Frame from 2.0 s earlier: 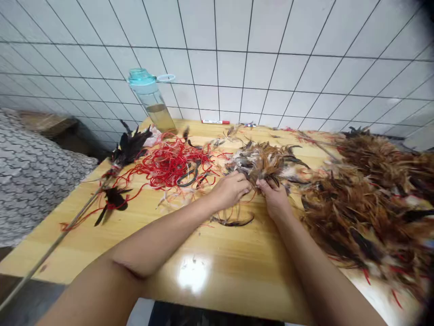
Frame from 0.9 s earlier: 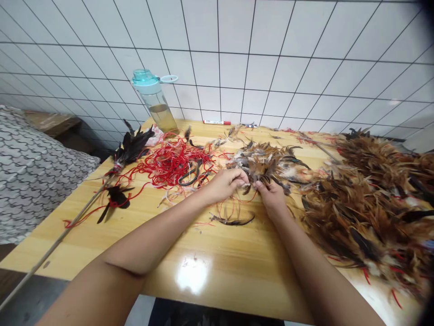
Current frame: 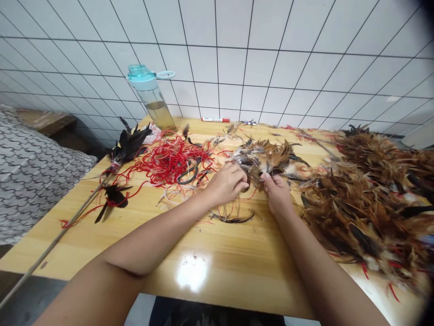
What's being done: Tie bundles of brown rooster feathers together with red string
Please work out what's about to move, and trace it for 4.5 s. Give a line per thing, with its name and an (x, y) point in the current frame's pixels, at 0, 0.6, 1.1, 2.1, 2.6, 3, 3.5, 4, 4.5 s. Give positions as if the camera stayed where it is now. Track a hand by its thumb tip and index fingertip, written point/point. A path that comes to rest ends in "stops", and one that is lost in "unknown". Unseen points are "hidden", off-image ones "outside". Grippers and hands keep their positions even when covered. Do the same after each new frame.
brown rooster feather bundle: (270, 161) (267, 163) (266, 163) (261, 164) (259, 165) (261, 165) (258, 170) (260, 167) (265, 163)
left hand: (248, 183)/(245, 182) (247, 180)/(245, 185) (235, 186)/(246, 187) (247, 175)/(246, 171) (241, 175)/(240, 163) (244, 172)/(244, 172) (246, 180)/(249, 177) (240, 173)/(244, 167) (238, 180)/(240, 183)
right hand: (264, 173)/(260, 178) (259, 176)/(259, 183) (258, 176)/(255, 180) (255, 178)/(254, 182) (254, 179)/(253, 182) (255, 178)/(254, 181) (251, 181)/(259, 190) (252, 179)/(254, 185) (256, 177)/(259, 184)

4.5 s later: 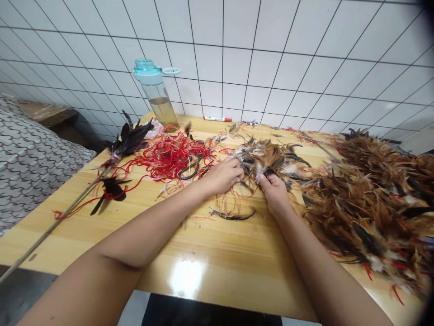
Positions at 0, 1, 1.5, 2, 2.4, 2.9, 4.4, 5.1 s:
brown rooster feather bundle: (267, 160) (259, 168) (259, 168) (258, 169) (253, 167) stops
left hand: (240, 178)/(242, 181) (248, 174)/(244, 173) (252, 178)/(248, 179) (250, 182)/(248, 184) (254, 179)/(247, 178) (250, 173)/(239, 178) (252, 174)/(245, 177) (252, 170)/(244, 174)
right hand: (258, 174)/(260, 182) (249, 181)/(252, 186) (252, 180)/(252, 185) (255, 184)/(249, 187) (249, 182)/(247, 189) (243, 184)/(246, 187) (248, 183)/(247, 186) (247, 182)/(248, 183)

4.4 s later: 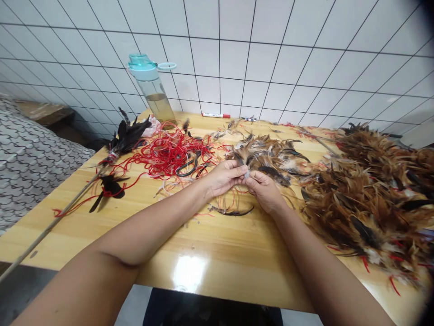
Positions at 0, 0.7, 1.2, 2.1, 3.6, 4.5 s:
brown rooster feather bundle: (251, 161) (251, 159) (253, 160) (254, 161) (273, 154) (264, 152)
left hand: (250, 169)/(243, 172) (249, 165)/(242, 170) (251, 168)/(244, 172) (249, 176)/(244, 176) (231, 170)/(230, 171) (215, 175)/(212, 174)
right hand: (245, 178)/(245, 182) (245, 177)/(246, 178) (245, 175)/(244, 181) (244, 180)/(247, 184) (265, 165)/(264, 171) (257, 173)/(259, 178)

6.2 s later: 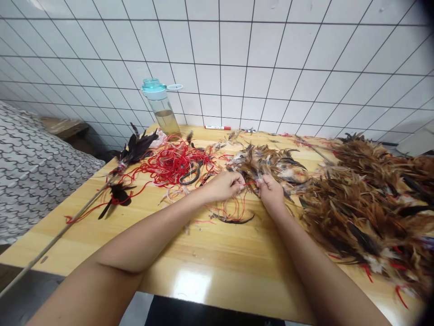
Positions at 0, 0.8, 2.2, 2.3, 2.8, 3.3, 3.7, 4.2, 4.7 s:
piece of red string: (244, 197) (244, 195) (246, 200) (246, 200) (246, 198) (245, 197) (245, 197) (247, 193) (245, 187)
left hand: (241, 187)/(243, 188) (242, 175)/(242, 178) (247, 186)/(248, 187) (248, 186)/(250, 186) (249, 182)/(248, 183) (249, 182)/(244, 178) (248, 183)/(245, 180) (246, 191)/(252, 181) (236, 174)/(235, 177)
right hand: (260, 181)/(258, 188) (253, 182)/(252, 190) (247, 181)/(250, 192) (248, 181)/(250, 191) (248, 181)/(249, 190) (245, 183)/(243, 188) (244, 184)/(243, 190) (253, 180)/(255, 184) (252, 178)/(255, 186)

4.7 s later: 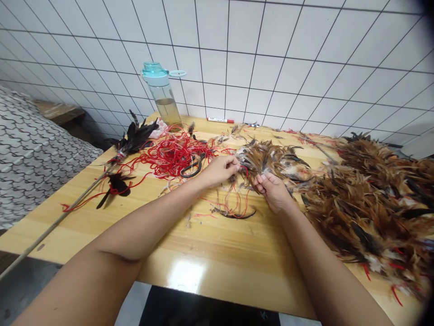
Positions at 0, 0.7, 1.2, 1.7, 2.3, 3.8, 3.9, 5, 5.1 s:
brown rooster feather bundle: (261, 161) (257, 165) (258, 163) (262, 161) (265, 171) (261, 171) (259, 173) (256, 162) (256, 162)
piece of red string: (248, 182) (248, 189) (249, 188) (249, 189) (245, 203) (247, 198) (247, 198) (252, 180) (252, 180)
left hand: (239, 168)/(238, 172) (247, 174)/(247, 179) (243, 171)/(245, 172) (247, 174)/(247, 177) (255, 186)/(251, 187) (247, 180)/(245, 184) (246, 180)/(244, 184) (250, 179)/(247, 181) (250, 178)/(247, 179)
right hand: (257, 174)/(258, 182) (253, 177)/(253, 185) (253, 178)/(253, 185) (257, 174)/(255, 179) (257, 185)/(253, 188) (253, 189)/(247, 193) (249, 191)/(247, 198) (249, 182)/(250, 183) (249, 180)/(251, 182)

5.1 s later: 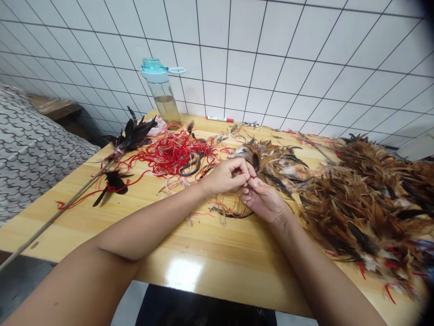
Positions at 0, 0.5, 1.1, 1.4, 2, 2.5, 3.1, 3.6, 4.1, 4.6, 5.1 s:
brown rooster feather bundle: (256, 161) (255, 162) (258, 166) (259, 170) (263, 177) (266, 176) (267, 172) (263, 165) (261, 163) stops
left hand: (249, 177)/(246, 178) (253, 174)/(249, 174) (252, 179)/(253, 178) (250, 182)/(251, 181) (252, 181)/(249, 181) (255, 188)/(257, 184) (256, 179)/(251, 179) (254, 176)/(253, 177) (253, 179)/(249, 177) (247, 174)/(254, 175) (247, 173)/(252, 174)
right hand: (248, 180)/(250, 182) (247, 180)/(252, 186) (250, 180)/(250, 188) (255, 176)/(246, 190) (248, 187)/(247, 197) (255, 189)/(256, 201) (251, 184)/(249, 195) (252, 180)/(250, 190) (251, 176)/(251, 188) (250, 174)/(251, 187) (249, 175)/(248, 184)

